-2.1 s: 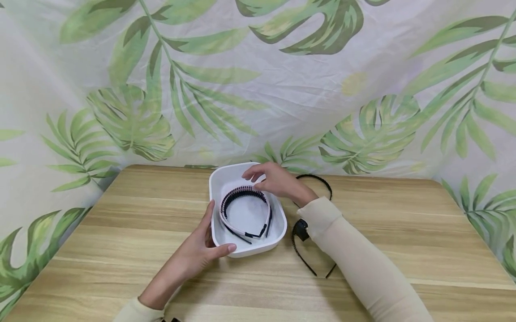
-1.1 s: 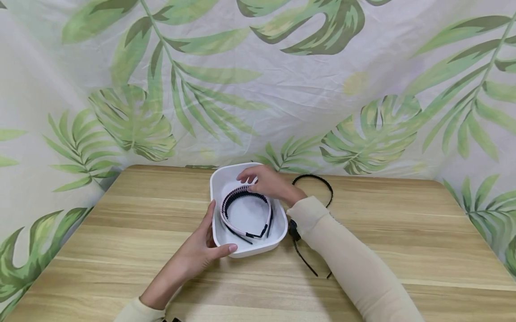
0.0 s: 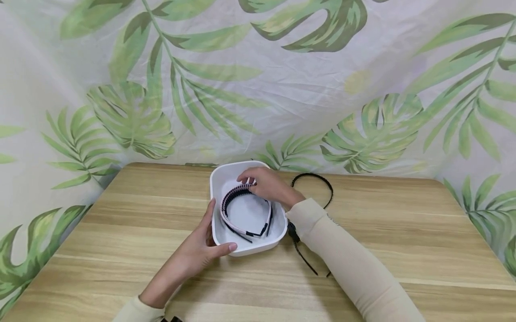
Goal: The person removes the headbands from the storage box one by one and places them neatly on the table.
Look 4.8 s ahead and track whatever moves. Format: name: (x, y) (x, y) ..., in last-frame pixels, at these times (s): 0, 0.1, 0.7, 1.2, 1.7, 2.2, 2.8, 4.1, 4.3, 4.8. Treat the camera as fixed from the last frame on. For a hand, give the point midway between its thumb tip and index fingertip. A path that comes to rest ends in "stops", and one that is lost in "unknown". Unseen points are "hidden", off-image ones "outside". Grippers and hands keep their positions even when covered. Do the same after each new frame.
pink toothed headband with black tips: (246, 207) (245, 208) (246, 208) (246, 207) (246, 205) (247, 203) (251, 198) (290, 186) (299, 185) (319, 185)
right hand: (234, 183) (235, 184) (235, 184) (235, 183) (236, 181) (239, 179) (246, 174) (282, 163) (291, 161) (311, 162)

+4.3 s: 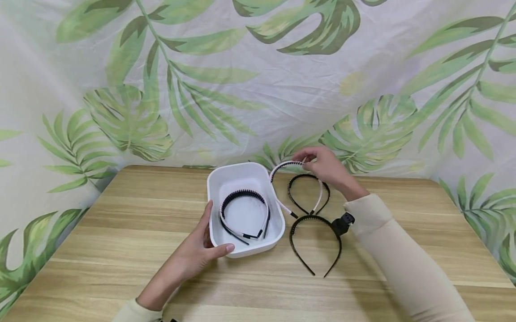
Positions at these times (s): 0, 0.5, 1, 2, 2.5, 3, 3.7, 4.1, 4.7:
pink toothed headband with black tips: (296, 186) (316, 186) (337, 189) (356, 196) stops
right hand: (288, 163) (308, 163) (329, 167) (347, 175) stops

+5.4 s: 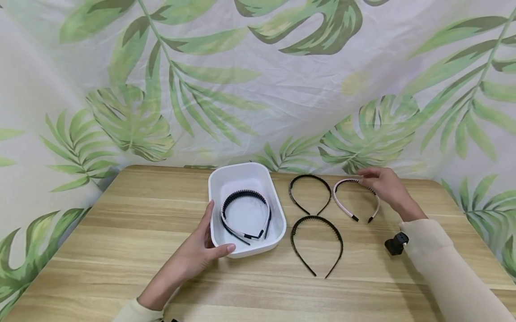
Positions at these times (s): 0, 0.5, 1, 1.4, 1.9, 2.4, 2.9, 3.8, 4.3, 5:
right hand: (346, 175) (339, 175) (327, 180) (314, 181) (293, 181) (273, 183) (258, 184) (239, 185) (235, 185) (234, 183)

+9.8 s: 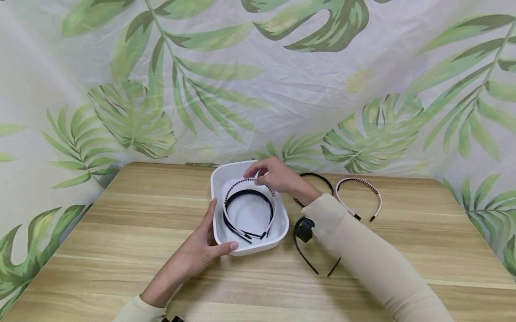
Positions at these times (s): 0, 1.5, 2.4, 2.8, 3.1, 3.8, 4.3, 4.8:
pink toothed headband with black tips: (250, 205) (325, 212) (368, 235) (376, 245) (379, 248) (377, 250) stops
right hand: (242, 180) (316, 183) (353, 207) (361, 218) (365, 221) (364, 224) stops

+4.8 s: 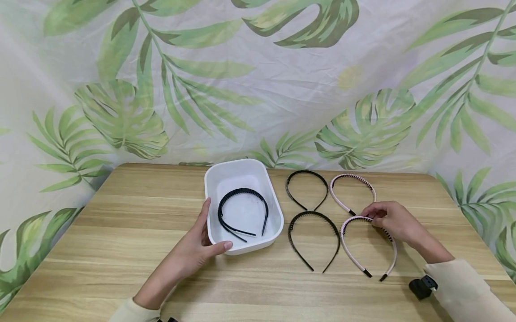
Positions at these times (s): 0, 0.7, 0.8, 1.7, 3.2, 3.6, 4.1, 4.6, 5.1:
right hand: (355, 219) (355, 218) (356, 216) (341, 201) (289, 190) (273, 187) (256, 186) (241, 186) (233, 186)

